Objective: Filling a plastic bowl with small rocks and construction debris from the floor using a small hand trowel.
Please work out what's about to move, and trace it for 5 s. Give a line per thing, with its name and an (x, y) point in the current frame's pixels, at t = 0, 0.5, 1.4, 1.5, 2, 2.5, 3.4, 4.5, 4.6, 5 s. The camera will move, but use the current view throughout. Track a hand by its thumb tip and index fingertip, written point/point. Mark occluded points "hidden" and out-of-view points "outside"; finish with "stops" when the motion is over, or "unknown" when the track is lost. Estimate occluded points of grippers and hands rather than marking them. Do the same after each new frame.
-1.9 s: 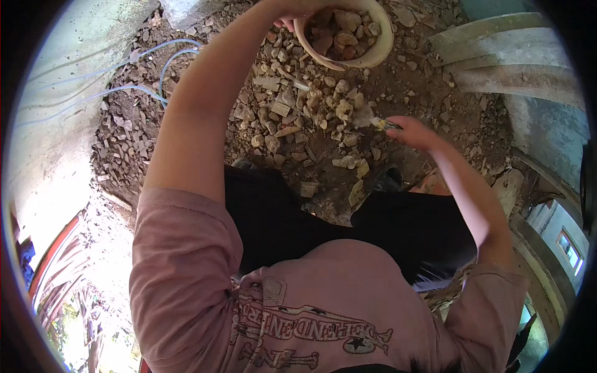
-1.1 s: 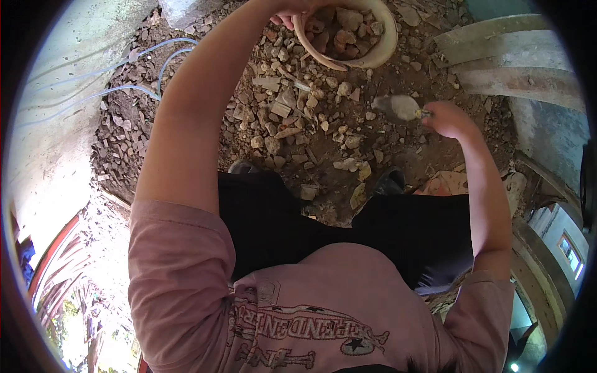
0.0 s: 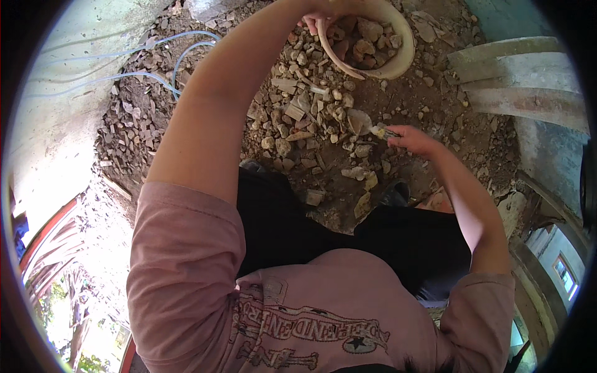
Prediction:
small metal hand trowel: (366, 125) (378, 122) (361, 114) (360, 112) (363, 113) (355, 125) (400, 134) (369, 151) (369, 146) (371, 139)
cream plastic bowl: (367, 39) hidden hidden hidden hidden hidden (353, 39) (359, 51) (359, 50) (364, 47)
crumpled yellowish leaf-like scrap: (359, 174) (359, 174) (359, 174) (359, 174) (359, 174) (359, 174) (359, 174) (359, 174) (359, 174) (355, 162)
right hand: (388, 140)/(383, 129) (413, 131)/(403, 123) (374, 140)/(377, 123) (374, 139)/(376, 121) (384, 134)/(381, 116) (372, 143)/(366, 136) (426, 151)/(421, 137) (385, 155)/(384, 148) (384, 152)/(384, 147) (393, 148)/(387, 136)

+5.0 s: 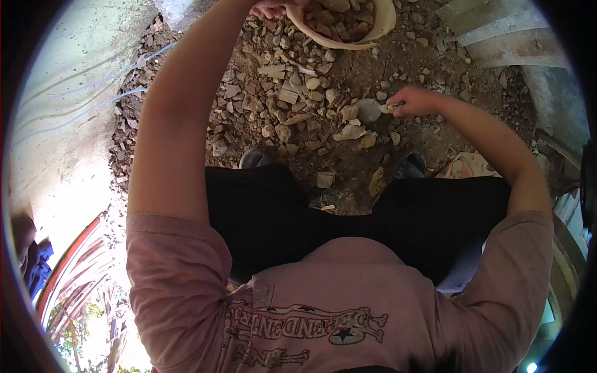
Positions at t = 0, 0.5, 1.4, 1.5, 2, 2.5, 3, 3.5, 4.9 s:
small metal hand trowel: (372, 110) (389, 51) (359, 84) (362, 88) (359, 104) (365, 96) (362, 59) (361, 81) (353, 83)
cream plastic bowl: (341, 16) (358, 9) (341, 12) (342, 13) (342, 14) (341, 12) (343, 11) (341, 12) (346, 12)
crumpled yellowish leaf-like scrap: (354, 134) (310, 40) (285, 52) stops
right hand: (397, 116)/(389, 105) (428, 55)/(413, 57) (382, 100)/(379, 86) (388, 103)/(383, 90) (377, 118)/(374, 102) (395, 107)/(385, 92) (391, 78)/(386, 63) (381, 96)/(379, 82) (377, 97)/(371, 81)

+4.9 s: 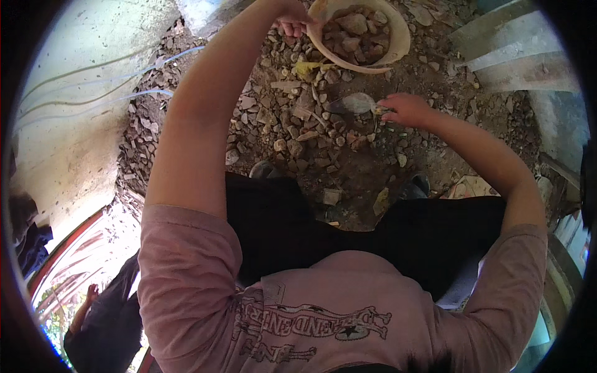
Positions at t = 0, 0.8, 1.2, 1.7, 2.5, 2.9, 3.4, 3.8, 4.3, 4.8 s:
small metal hand trowel: (362, 104) (358, 99) (357, 113) (374, 107) (376, 59) (393, 142) (371, 126) (389, 146) (395, 133) (371, 121)
right hand: (385, 118)/(380, 103) (383, 108)/(376, 95) (374, 125)/(374, 112) (408, 111)/(400, 100) (419, 80)/(409, 61) (414, 142)/(407, 133) (395, 130)/(388, 120) (406, 143)/(400, 136) (411, 127)/(407, 122) (393, 126)/(385, 115)

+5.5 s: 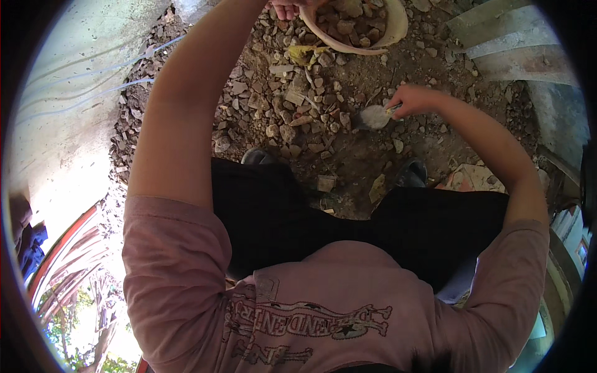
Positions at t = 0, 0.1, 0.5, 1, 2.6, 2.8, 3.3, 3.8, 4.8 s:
small metal hand trowel: (376, 117) (373, 121) (361, 111) (357, 94) (414, 88) (379, 80) (347, 89) (342, 94) (394, 5)
cream plastic bowl: hidden hidden hidden (353, 19) (392, 28) (351, 14) (354, 17) (347, 14) (349, 14)
right hand: (397, 119)/(387, 109) (395, 122)/(386, 112) (380, 118)/(375, 106) (372, 108)/(369, 95) (450, 101)/(439, 85) (408, 92)/(397, 77) (372, 113)/(359, 94) (360, 114)/(352, 96) (427, 47)/(419, 22)

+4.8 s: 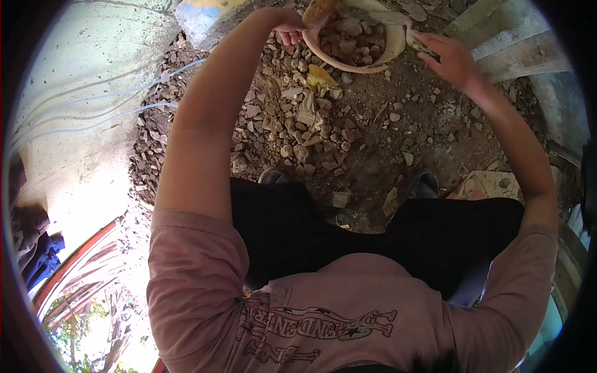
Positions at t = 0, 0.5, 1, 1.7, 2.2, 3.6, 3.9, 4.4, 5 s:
small metal hand trowel: (394, 22) (391, 130) (346, 139) (374, 102) (392, 139) (360, 126) (371, 122) (396, 108) (337, 141)
right hand: (428, 60)/(418, 36) (421, 137)/(406, 125) (366, 152)/(362, 138) (413, 112)/(399, 102) (417, 138)/(406, 130) (380, 138)/(374, 124) (402, 126)/(391, 116) (429, 112)/(414, 100) (369, 152)/(355, 139)

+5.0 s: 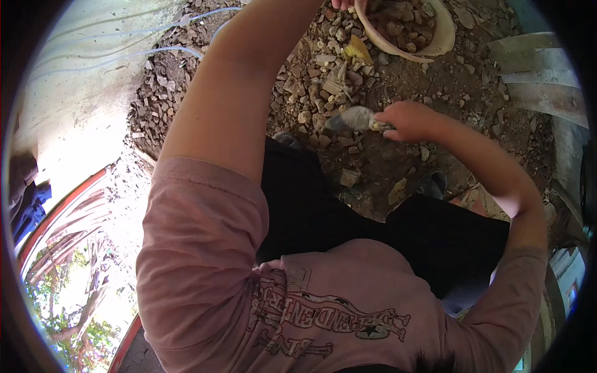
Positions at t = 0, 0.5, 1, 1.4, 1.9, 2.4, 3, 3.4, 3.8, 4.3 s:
small metal hand trowel: (360, 118) (345, 138) (338, 125) (355, 118) (428, 140) (421, 117) (411, 108) (390, 103) (398, 103) (421, 104)
right hand: (390, 137)/(379, 120) (357, 151)/(358, 143) (357, 141)/(353, 125) (390, 132)/(381, 117) (454, 141)/(443, 132) (446, 129)/(438, 120) (428, 124)/(424, 112) (408, 120)/(405, 105) (425, 119)/(417, 103) (457, 113)/(444, 98)

